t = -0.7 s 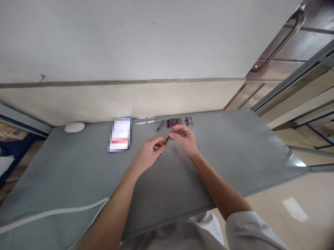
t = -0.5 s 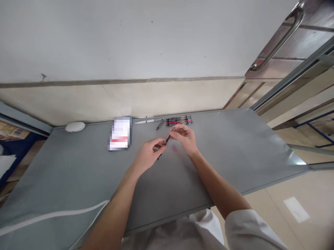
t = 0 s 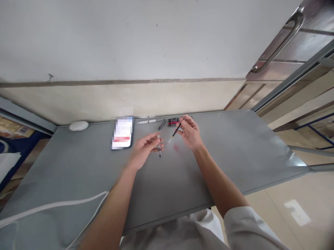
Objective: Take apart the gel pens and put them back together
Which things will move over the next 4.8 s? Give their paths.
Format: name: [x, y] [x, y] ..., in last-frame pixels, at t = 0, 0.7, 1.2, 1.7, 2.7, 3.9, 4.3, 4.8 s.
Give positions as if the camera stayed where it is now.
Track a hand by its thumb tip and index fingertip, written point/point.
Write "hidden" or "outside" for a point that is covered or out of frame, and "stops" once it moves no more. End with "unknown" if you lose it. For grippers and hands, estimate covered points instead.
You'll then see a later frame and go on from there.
clear gel pen front barrel: [159, 147] [159, 139] stops
black gel ink refill: [177, 130] [173, 136] stops
left hand: [160, 140]/[161, 134] [157, 136]/[157, 129] stops
right hand: [182, 123]/[184, 119] [176, 130]/[175, 127] stops

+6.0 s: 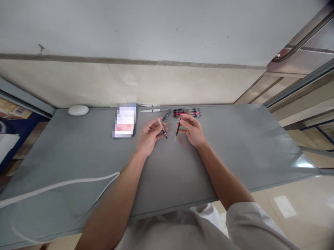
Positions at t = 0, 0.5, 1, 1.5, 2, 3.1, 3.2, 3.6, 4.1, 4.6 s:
clear gel pen front barrel: [163, 128] [164, 130] [164, 129] [164, 129] [163, 130] [155, 129] [155, 129] [154, 128] [157, 131] [160, 134]
black gel ink refill: [178, 128] [178, 127] [179, 118] [181, 116] [173, 123] [155, 118] [154, 118] [153, 118] [155, 120] [160, 124]
dark gel pen rear barrel: [166, 115] [166, 115] [166, 115] [166, 115] [166, 115] [166, 115] [166, 115] [163, 115] [170, 115] [177, 122]
left hand: [164, 126]/[162, 120] [165, 127]/[163, 120] [168, 126]/[170, 119] [171, 129]/[174, 126] [170, 131]/[173, 128] [156, 125]/[158, 122] [156, 125]/[158, 122] [155, 125]/[157, 121] [158, 127]/[156, 118] [163, 128]/[163, 121]
right hand: [182, 121]/[182, 118] [183, 121]/[183, 118] [187, 110]/[189, 108] [191, 109]/[193, 107] [179, 116]/[182, 116] [170, 114]/[163, 117] [170, 113]/[163, 118] [168, 113]/[161, 118] [170, 116]/[170, 111] [178, 123]/[179, 117]

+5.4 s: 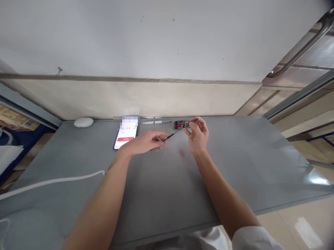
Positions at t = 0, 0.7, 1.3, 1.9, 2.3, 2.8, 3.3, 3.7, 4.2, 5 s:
clear gel pen front barrel: [159, 144] [161, 143] [165, 141] [164, 145] [165, 144] [166, 146] [166, 145] [166, 145] stops
dark gel pen rear barrel: [188, 124] [184, 128] [178, 133] [177, 138] [177, 137] [179, 138] [179, 136] [178, 138] stops
left hand: [165, 144]/[170, 139] [167, 144]/[172, 138] [173, 143]/[174, 140] [173, 146]/[174, 148] [172, 145]/[173, 143] [174, 147]/[174, 153] [173, 145]/[174, 143] [174, 146]/[175, 145] [173, 148]/[175, 152] [174, 148]/[176, 151]
right hand: [191, 124]/[195, 121] [186, 127]/[190, 124] [180, 132]/[184, 129] [182, 133]/[185, 131] [181, 132]/[185, 131] [183, 133]/[187, 132] [185, 131]/[187, 130] [183, 131]/[186, 131] [182, 134]/[185, 132] [182, 135]/[186, 133]

